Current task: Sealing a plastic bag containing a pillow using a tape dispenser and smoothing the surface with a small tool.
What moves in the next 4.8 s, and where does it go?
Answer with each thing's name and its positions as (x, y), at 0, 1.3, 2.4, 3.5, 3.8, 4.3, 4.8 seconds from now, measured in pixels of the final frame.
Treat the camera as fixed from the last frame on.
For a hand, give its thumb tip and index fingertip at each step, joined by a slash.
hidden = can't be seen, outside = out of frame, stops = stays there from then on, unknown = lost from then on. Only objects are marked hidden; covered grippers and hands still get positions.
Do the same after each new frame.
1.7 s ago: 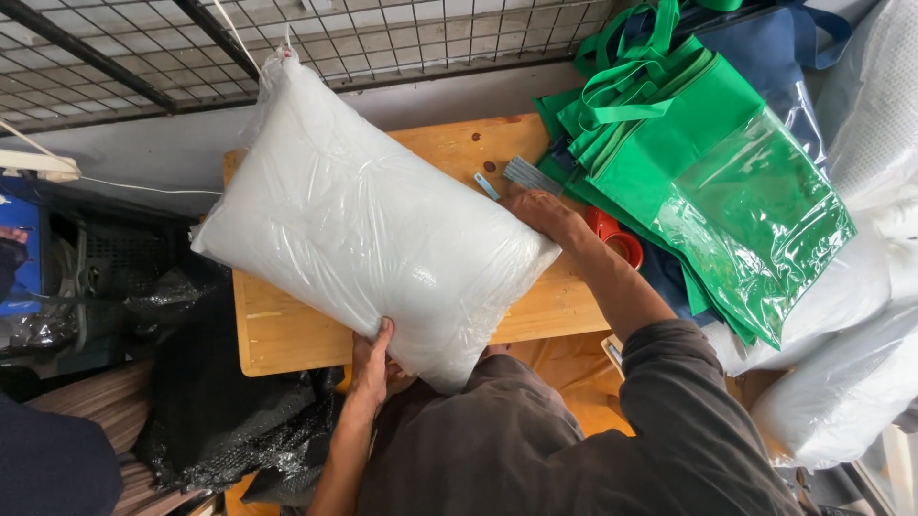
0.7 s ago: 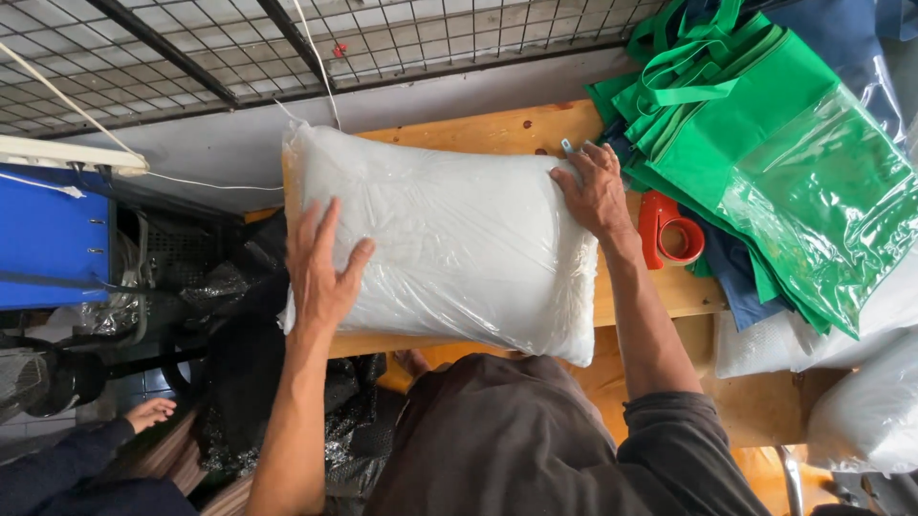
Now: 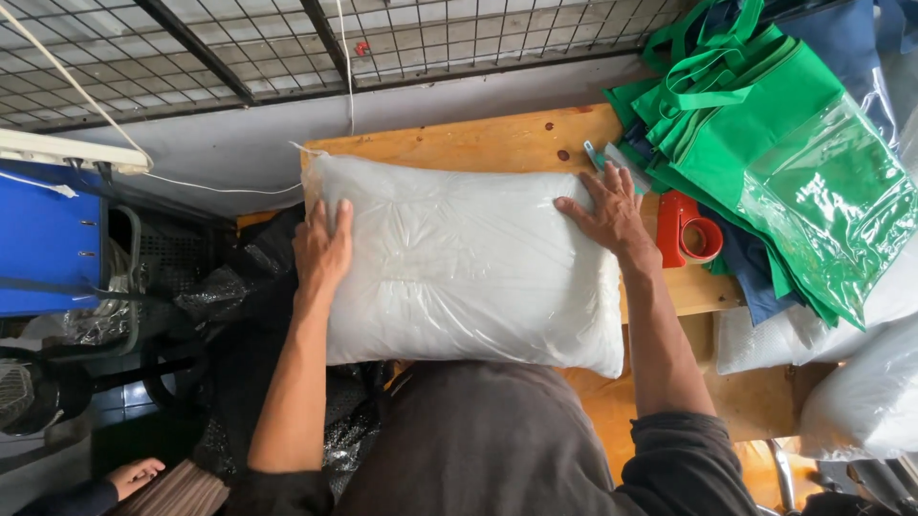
white pillow in clear plastic bag: (463, 262) (455, 273) (473, 267) (460, 282) (466, 268) stops
small teal smoothing block: (602, 161) (602, 161) (654, 142) (575, 124) (512, 194) (614, 161) (587, 182)
left hand: (347, 203)/(319, 202) (312, 179)/(307, 187) (480, 260)/(437, 208) (475, 270)/(430, 221) stops
right hand: (555, 200)/(578, 178) (569, 203)/(610, 181) (631, 144)/(667, 136) (568, 150)/(578, 119) (517, 229)/(497, 197) (602, 184)/(614, 154) (578, 211)/(582, 180)

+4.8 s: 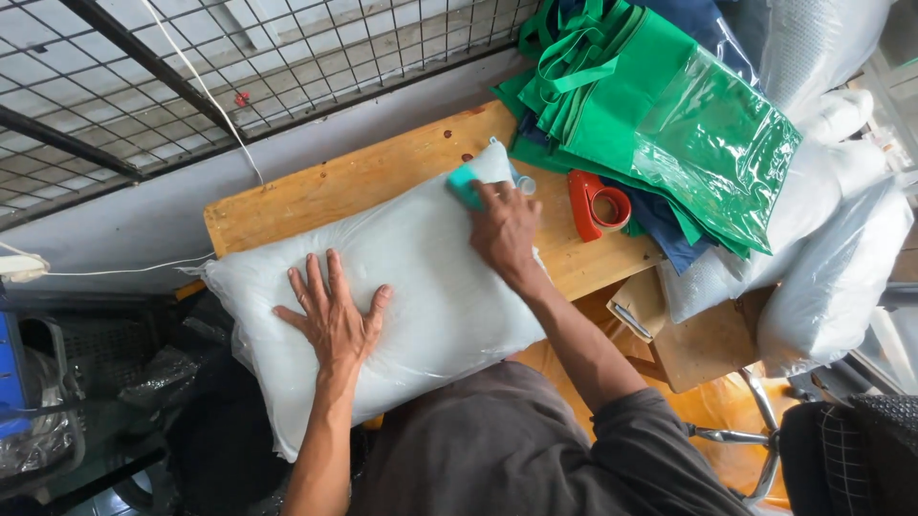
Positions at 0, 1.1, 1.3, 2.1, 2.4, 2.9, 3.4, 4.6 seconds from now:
white pillow in clear plastic bag: (380, 297) (389, 291) (390, 288) (394, 290) (390, 285) (378, 257) stops
small teal smoothing block: (466, 186) (526, 199) (541, 202) (536, 238) (541, 231) (513, 179) (435, 248) (357, 279)
left hand: (385, 289)/(331, 254) (374, 277)/(327, 246) (359, 274)/(328, 246) (400, 315)/(334, 250) (433, 388)/(371, 305) (411, 335)/(352, 259) (408, 338)/(346, 259) (391, 333)/(351, 258)
right hand: (476, 213)/(470, 183) (521, 214)/(532, 199) (529, 220)/(548, 194) (535, 242)/(534, 237) (544, 240)/(540, 231) (515, 198)/(525, 176) (466, 248)/(456, 231) (362, 299)/(346, 263)

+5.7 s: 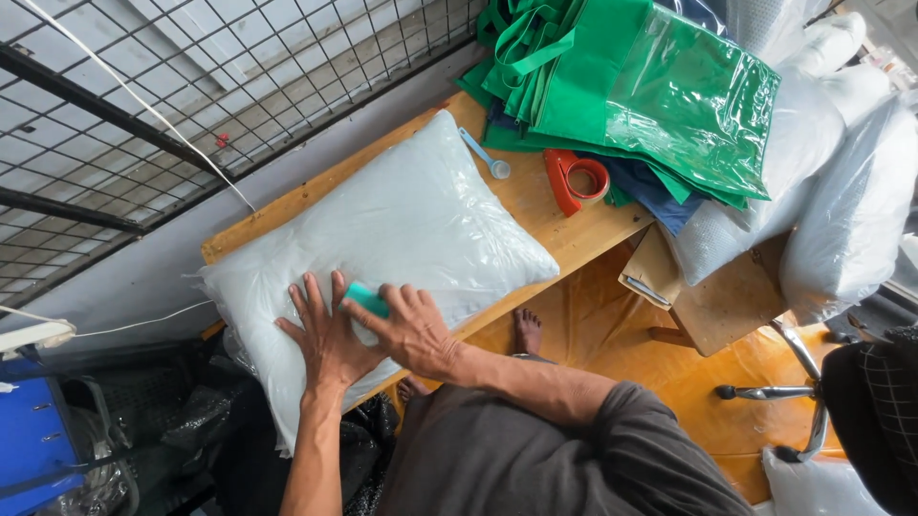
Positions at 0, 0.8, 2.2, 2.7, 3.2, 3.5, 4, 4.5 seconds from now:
small teal smoothing block: (367, 300) (519, 199) (512, 255) (484, 242) (552, 230) (384, 322) (494, 269) (536, 260)
left hand: (393, 346)/(336, 274) (409, 357)/(339, 274) (410, 355)/(337, 274) (404, 355)/(337, 273) (407, 358)/(337, 276) (410, 356)/(339, 273) (401, 356)/(336, 270) (400, 353)/(338, 269)
right hand: (377, 329)/(344, 300) (516, 220)/(527, 181) (505, 276)/(526, 234) (482, 263)/(478, 227) (548, 241)/(545, 230) (398, 341)/(380, 303) (481, 290)/(493, 250) (521, 272)/(543, 238)

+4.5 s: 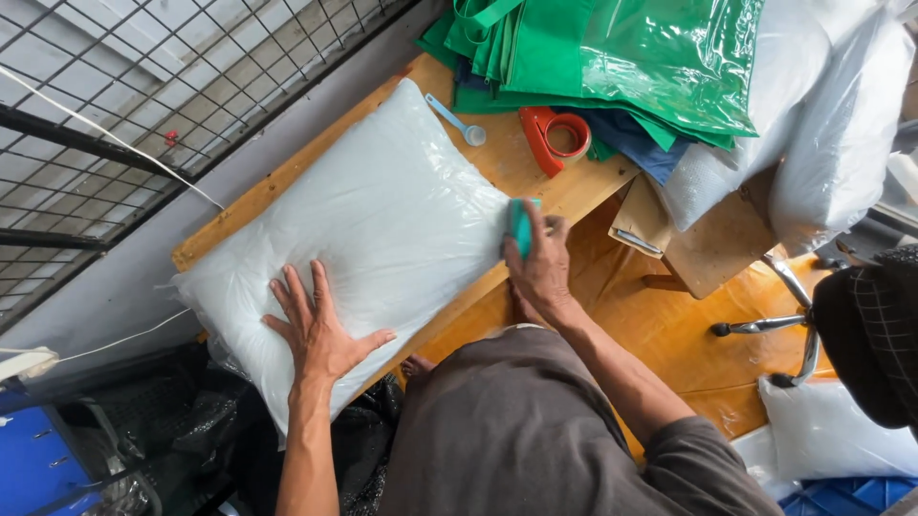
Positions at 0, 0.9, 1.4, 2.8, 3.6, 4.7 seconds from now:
white pillow in clear plastic bag: (350, 251) (350, 255) (347, 255) (338, 261) (317, 284) (315, 286)
small teal smoothing block: (521, 226) (493, 192) (498, 238) (398, 188) hidden (252, 303)
left hand: (392, 339)/(314, 263) (397, 339)/(315, 263) (394, 346)/(313, 264) (400, 353)/(318, 274) (368, 303)/(312, 285) (257, 298)/(273, 293)
right hand: (507, 241)/(525, 202) (485, 190)/(486, 167) (487, 252)/(517, 225) (408, 207)/(404, 171) (390, 101)/(400, 89) (271, 336)/(252, 306)

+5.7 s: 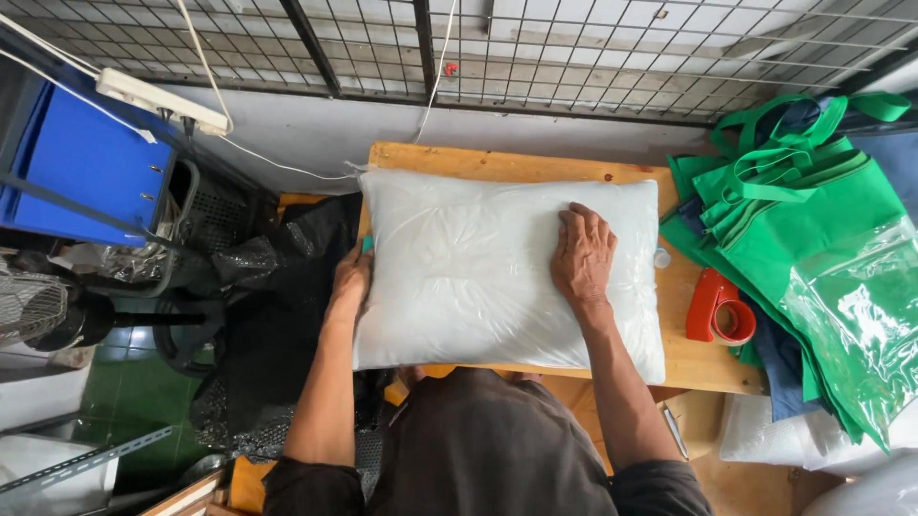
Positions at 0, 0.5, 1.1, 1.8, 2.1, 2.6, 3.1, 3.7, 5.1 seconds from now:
small teal smoothing block: (367, 247) (568, 267) (464, 245) (346, 253) (563, 291) (360, 269) (564, 310) (357, 289) (455, 304)
left hand: (372, 249)/(364, 239) (578, 292)/(580, 247) (473, 260)/(456, 221) (353, 269)/(334, 248) (558, 319)/(578, 284) (363, 281)/(354, 262) (555, 333)/(582, 308) (359, 301)/(350, 283) (465, 330)/(451, 294)
right hand: (563, 229)/(561, 220) (597, 239)/(578, 213) (579, 231)/(563, 221) stops

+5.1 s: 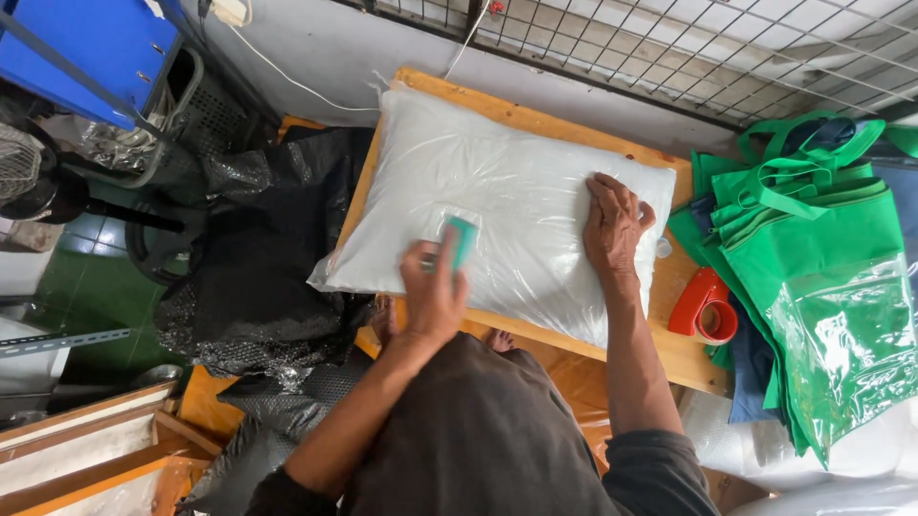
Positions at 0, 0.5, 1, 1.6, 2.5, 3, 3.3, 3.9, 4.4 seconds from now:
white pillow in clear plastic bag: (506, 218) (511, 215) (503, 215) (501, 212) (504, 211) (506, 208) (505, 211) (516, 218) (526, 222)
small teal smoothing block: (458, 244) (366, 232) (338, 227) (470, 272) (340, 252) (352, 217) (358, 178) (554, 189) (405, 137)
left hand: (461, 272)/(456, 231) (380, 247)/(361, 216) (338, 238)/(332, 220) (469, 291)/(467, 255) (359, 263)/(327, 244) (358, 231)/(344, 202) (366, 193)/(350, 158) (553, 222)/(568, 180) (409, 150)/(394, 129)

